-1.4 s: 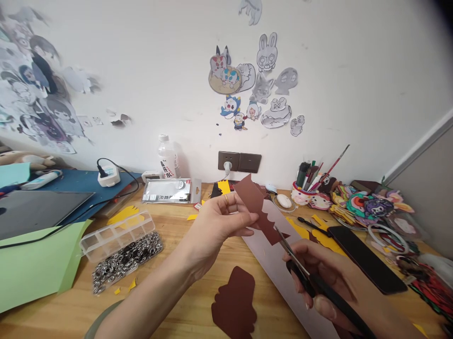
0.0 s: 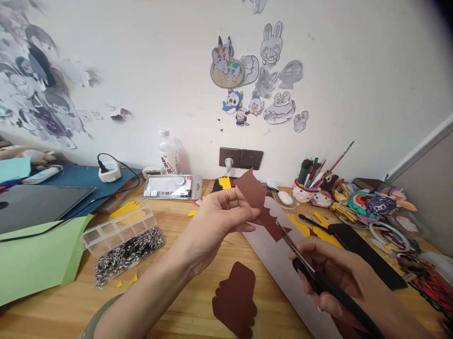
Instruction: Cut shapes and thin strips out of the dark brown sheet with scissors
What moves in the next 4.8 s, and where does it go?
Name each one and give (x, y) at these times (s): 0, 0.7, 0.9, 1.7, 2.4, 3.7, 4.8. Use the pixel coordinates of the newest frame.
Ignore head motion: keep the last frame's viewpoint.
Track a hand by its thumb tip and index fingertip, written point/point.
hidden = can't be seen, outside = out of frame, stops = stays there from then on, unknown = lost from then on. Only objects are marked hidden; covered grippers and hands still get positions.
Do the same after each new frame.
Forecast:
dark brown paper piece: (260, 205) (257, 203) (257, 202) (263, 207) (267, 211) (272, 220) (270, 218)
left hand: (261, 210)/(263, 204) (257, 208)/(255, 207) (256, 206)/(252, 206) (266, 212)/(259, 209) (270, 220)/(263, 216) (277, 226)/(269, 221) (268, 211)/(265, 214)
right hand: (306, 299)/(291, 261) (304, 297)/(292, 267) (300, 293)/(292, 265) (300, 295)/(289, 266) (299, 296)/(284, 263) (291, 289)/(285, 265) (287, 285)/(285, 260)

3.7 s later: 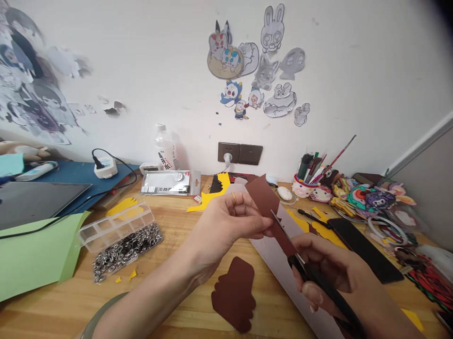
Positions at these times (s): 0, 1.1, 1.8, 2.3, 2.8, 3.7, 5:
dark brown paper piece: (272, 215) (269, 213) (274, 220) (273, 220) (278, 228) stops
left hand: (277, 221)/(269, 216) (268, 206)/(265, 209) (270, 212)/(261, 220) (269, 212)/(262, 221) (275, 224)/(272, 231) (272, 213)/(264, 219) (272, 214)/(265, 222)

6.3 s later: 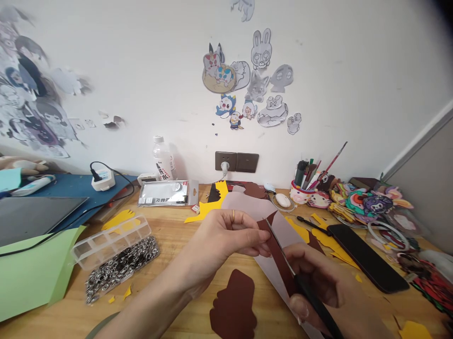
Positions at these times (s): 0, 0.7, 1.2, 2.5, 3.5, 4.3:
black-handled scissors: (297, 281) (295, 279) (337, 232) (307, 283) (302, 282) (301, 282)
dark brown paper piece: (277, 252) (275, 252) (269, 241) (285, 285) (279, 271) (276, 267)
left hand: (272, 232)/(268, 242) (272, 231)/(268, 241) (266, 225)/(258, 231) (278, 235)/(272, 236) (285, 243)/(277, 246) (285, 244)/(275, 248)
right hand: (282, 297)/(278, 270) (277, 292)/(278, 272) (338, 224)/(321, 232) (294, 291)/(286, 269) (286, 292)/(279, 268) (285, 295)/(279, 272)

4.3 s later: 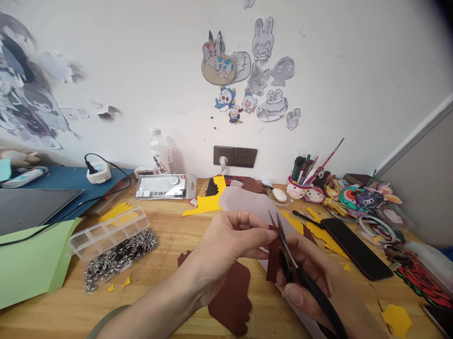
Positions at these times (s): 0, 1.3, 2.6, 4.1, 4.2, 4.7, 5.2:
black-handled scissors: (295, 268) (296, 272) (319, 253) (296, 272) (295, 272) (296, 271) (298, 269)
dark brown paper piece: (273, 254) (261, 253) (285, 259) (255, 219) (254, 219) (256, 221) (253, 218)
left hand: (282, 233)/(272, 237) (276, 228)/(272, 234) (287, 255)/(288, 257) (282, 231)/(279, 223) (282, 231)/(280, 223) (281, 230)/(278, 222) (279, 228)/(278, 223)
right hand: (279, 280)/(275, 259) (283, 287)/(284, 266) (290, 256)/(296, 238) (276, 288)/(274, 261) (276, 287)/(274, 260) (275, 282)/(273, 256) (277, 280)/(279, 261)

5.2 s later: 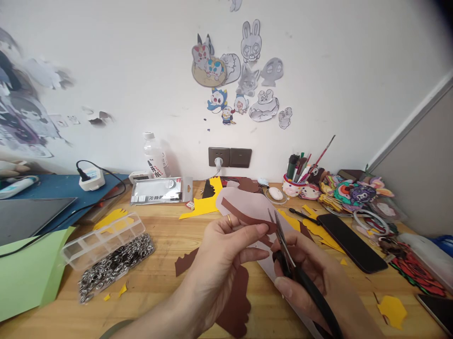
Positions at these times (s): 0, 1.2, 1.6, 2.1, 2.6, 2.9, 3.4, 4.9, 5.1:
black-handled scissors: (292, 266) (290, 268) (290, 268) (289, 268) (304, 251) (292, 250) (284, 257) (314, 240) (307, 245)
dark brown paper piece: (245, 218) (248, 210) (249, 210) (249, 210) (265, 230) (259, 228) (256, 236) (281, 250) (266, 257)
left hand: (270, 226)/(269, 221) (261, 216)/(259, 216) (259, 216)/(256, 216) (258, 215)/(256, 217) (272, 235)/(269, 240) (268, 226)/(265, 225) (253, 209)/(248, 206) (284, 251)/(282, 253) (282, 242)/(279, 241)
right hand: (272, 278)/(273, 259) (271, 280)/(276, 268) (270, 280)/(276, 267) (270, 275)/(276, 266) (276, 253)/(285, 235) (270, 256)/(275, 239) (264, 264)/(268, 247) (289, 242)/(292, 227) (285, 248)/(287, 233)

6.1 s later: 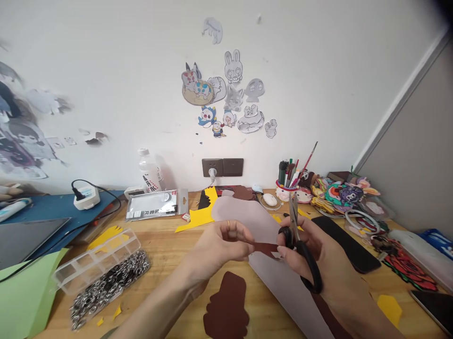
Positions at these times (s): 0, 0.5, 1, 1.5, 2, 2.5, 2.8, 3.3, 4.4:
black-handled scissors: (296, 241) (299, 240) (297, 244) (286, 254) (276, 272) stops
dark brown paper piece: (264, 249) (259, 232) (266, 242) (245, 226) (241, 220) (239, 217) stops
left hand: (257, 250)/(254, 244) (249, 231)/(247, 224) (267, 244)/(260, 248) (251, 231)/(247, 228) (249, 234)/(243, 218) stops
right hand: (276, 243)/(281, 229) (274, 239)/(280, 226) (272, 243)/(282, 231) (262, 260)/(269, 242) (266, 290)/(260, 275) (262, 288)/(261, 275) (264, 292)/(263, 277) (261, 286)/(260, 272) (264, 282)/(269, 279)

